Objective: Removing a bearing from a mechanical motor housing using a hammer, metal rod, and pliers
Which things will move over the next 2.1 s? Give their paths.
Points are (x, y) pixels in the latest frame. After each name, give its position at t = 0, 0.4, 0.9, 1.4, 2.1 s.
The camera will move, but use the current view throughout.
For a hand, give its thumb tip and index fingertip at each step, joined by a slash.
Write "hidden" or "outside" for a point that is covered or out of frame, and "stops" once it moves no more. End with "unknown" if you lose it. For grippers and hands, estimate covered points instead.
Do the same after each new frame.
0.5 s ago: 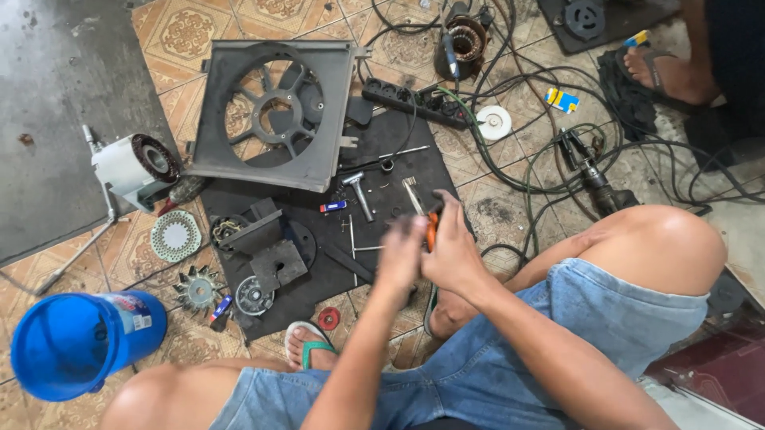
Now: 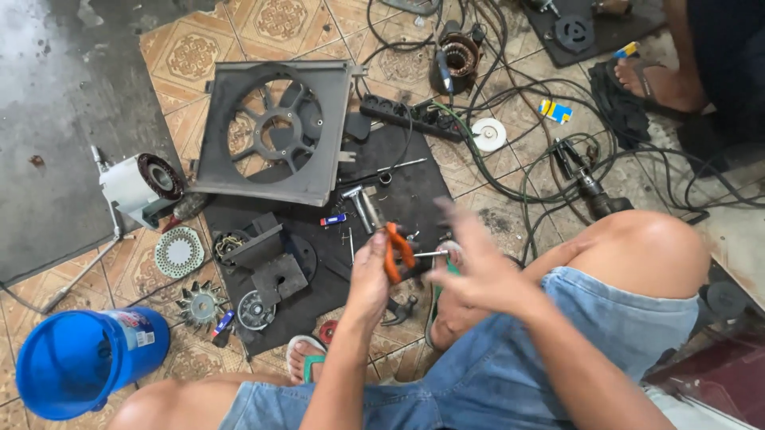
orange-handled pliers: (388, 239) (360, 236) (344, 227) (367, 222) (325, 252)
angle grinder: (717, 305) (717, 305) (720, 285) (675, 228) outside
left hand: (377, 234)/(400, 230) (367, 242)/(374, 238) (365, 233)/(362, 233) (373, 223)/(377, 217) (326, 255)/(337, 251)
right hand: (435, 276)/(443, 201) outside (658, 267)/(666, 277) (678, 100)/(655, 115) outside

